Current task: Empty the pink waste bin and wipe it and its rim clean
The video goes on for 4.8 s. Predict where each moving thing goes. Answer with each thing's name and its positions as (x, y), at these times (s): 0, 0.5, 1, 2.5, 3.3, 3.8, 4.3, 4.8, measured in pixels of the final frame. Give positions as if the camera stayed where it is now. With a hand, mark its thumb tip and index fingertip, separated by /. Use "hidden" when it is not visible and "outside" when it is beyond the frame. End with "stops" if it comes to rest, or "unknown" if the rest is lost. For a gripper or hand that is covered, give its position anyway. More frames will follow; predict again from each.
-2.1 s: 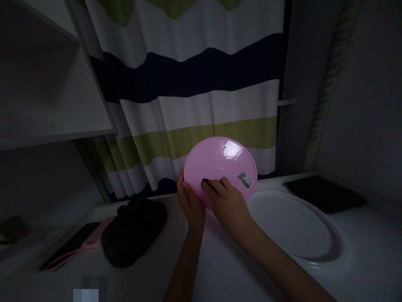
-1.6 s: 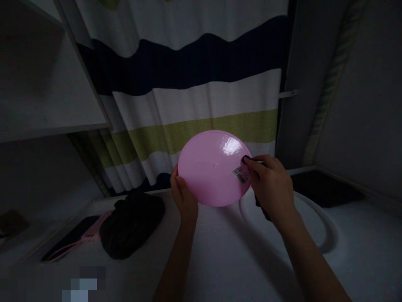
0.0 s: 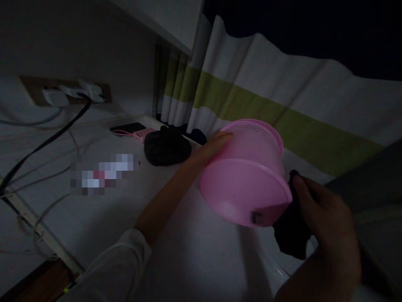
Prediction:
black cloth: (293, 222) (291, 218) (312, 199) (279, 184) (273, 200) (275, 189) (270, 176) (273, 176)
right hand: (296, 178)/(291, 178) (290, 179)/(284, 182) (343, 183)/(347, 171) (286, 192)/(282, 173) (295, 196)/(279, 193) (251, 190)/(250, 169) (262, 175)/(261, 154) (275, 173)/(272, 161)

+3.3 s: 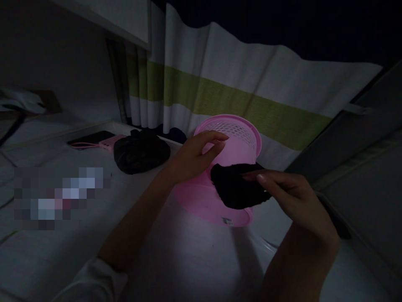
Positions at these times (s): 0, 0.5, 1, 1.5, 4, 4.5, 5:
pink waste bin: (220, 170) (221, 168) (221, 171) (212, 168) (210, 166) (208, 167) (206, 165)
black cloth: (240, 185) (241, 174) (238, 163) (245, 162) hidden (247, 168) (244, 169)
left hand: (224, 143)/(230, 139) (223, 144)/(226, 142) (223, 145)/(229, 146) (213, 139)/(206, 140) (181, 167)/(183, 173) (192, 138)/(189, 147) (186, 141)/(191, 147)
right hand: (256, 177)/(245, 177) (219, 180)/(218, 159) (229, 163)/(228, 143) (245, 159)/(244, 147) unknown

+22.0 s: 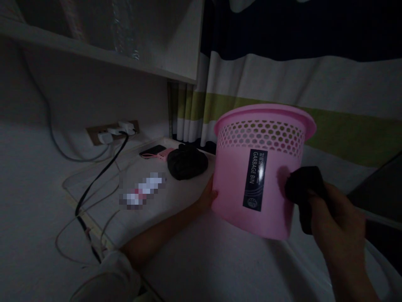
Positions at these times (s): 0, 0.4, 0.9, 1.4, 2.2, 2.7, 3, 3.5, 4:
pink waste bin: (259, 170) (248, 164) (249, 166) (247, 166) (250, 169) (249, 169) (250, 170) (253, 176) (253, 176)
black cloth: (306, 193) (294, 191) (288, 188) (280, 190) (291, 211) (274, 216) (284, 239) (363, 290) (255, 252)
left hand: (215, 192)/(220, 173) (220, 198)/(213, 168) (226, 198)/(214, 166) (228, 197)/(214, 165) (233, 200)/(216, 167) (230, 200)/(215, 169) (223, 200)/(215, 172) (245, 247)/(265, 245) (244, 243)/(246, 242)
right hand: (305, 190)/(302, 180) (301, 187)/(290, 196) (297, 184)/(279, 183) (286, 186)/(271, 196) (302, 203)/(303, 210) (279, 215)/(285, 215) (287, 233)/(294, 229) (339, 265)/(360, 268) (258, 253)/(257, 250)

